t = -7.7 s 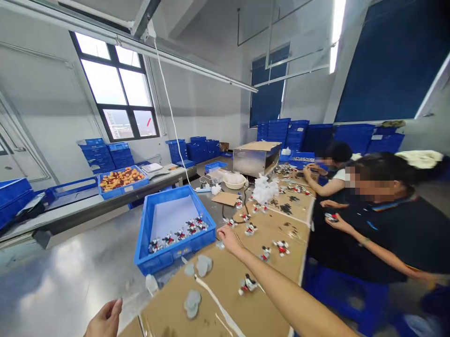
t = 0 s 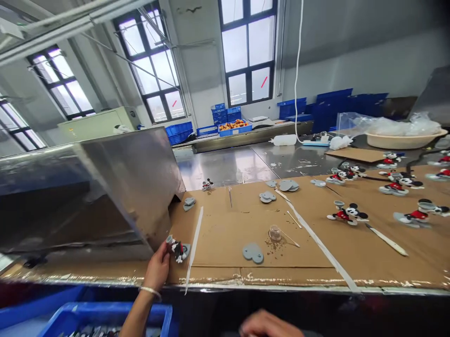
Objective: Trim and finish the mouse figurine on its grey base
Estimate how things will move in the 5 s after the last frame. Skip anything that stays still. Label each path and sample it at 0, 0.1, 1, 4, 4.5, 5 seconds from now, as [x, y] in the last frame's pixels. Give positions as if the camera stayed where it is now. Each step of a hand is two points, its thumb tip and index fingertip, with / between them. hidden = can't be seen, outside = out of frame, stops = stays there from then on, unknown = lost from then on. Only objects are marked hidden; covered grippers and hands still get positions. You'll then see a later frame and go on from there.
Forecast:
mouse figurine on grey heart-shaped base: [177, 249] [178, 250] [178, 270] [310, 325] outside [295, 316]
left hand: [173, 246]/[173, 239] [172, 245]/[172, 239] [168, 287]/[173, 267] unknown

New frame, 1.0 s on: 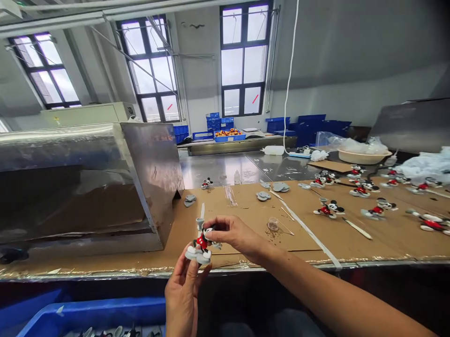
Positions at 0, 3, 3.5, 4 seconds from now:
mouse figurine on grey heart-shaped base: [201, 244] [316, 277] [317, 286] [304, 272]
right hand: [203, 235]/[203, 230] [322, 285]/[304, 279] [320, 294]/[311, 289] [321, 281]/[298, 271]

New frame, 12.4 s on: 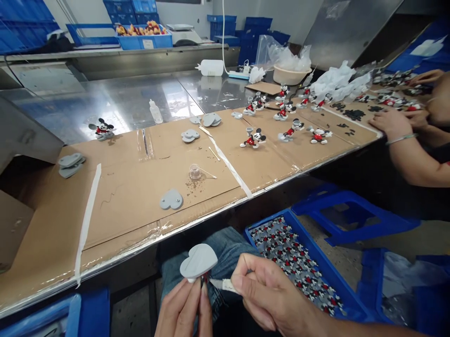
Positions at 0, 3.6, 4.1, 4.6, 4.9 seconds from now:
mouse figurine on grey heart-shaped base: [200, 269] [204, 279] [205, 281] [206, 282] [211, 283]
trimming knife with cream handle: [226, 285] [230, 252] [230, 263] [217, 299] [219, 299]
right hand: [230, 270]/[240, 289] [207, 256]/[208, 262] [229, 264]/[223, 281] [220, 289]/[232, 323] [219, 291]/[234, 323]

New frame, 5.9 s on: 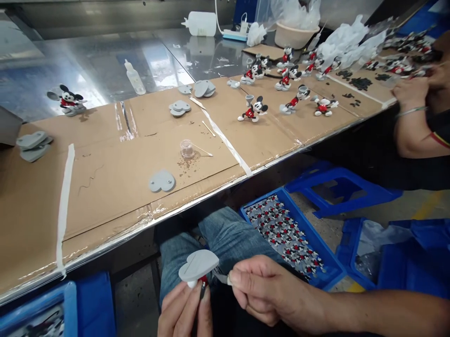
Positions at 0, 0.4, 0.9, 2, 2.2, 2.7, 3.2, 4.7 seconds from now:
mouse figurine on grey heart-shaped base: [200, 273] [205, 273] [208, 281] [206, 280] [208, 281] [206, 279] [204, 276] [207, 285]
trimming knife with cream handle: [225, 279] [216, 293] [220, 298] [218, 300] [218, 301] [224, 285] [236, 280] [216, 311]
left hand: [200, 287]/[205, 286] [202, 291]/[206, 293] [200, 297]/[207, 301] [199, 296]/[206, 301] [199, 297]/[203, 299] unknown
right hand: [229, 274]/[245, 302] [216, 290]/[237, 317] [221, 289]/[243, 320] [218, 292]/[240, 321] [219, 296]/[241, 323] [222, 282]/[241, 305] [219, 289]/[212, 288] [219, 306]/outside

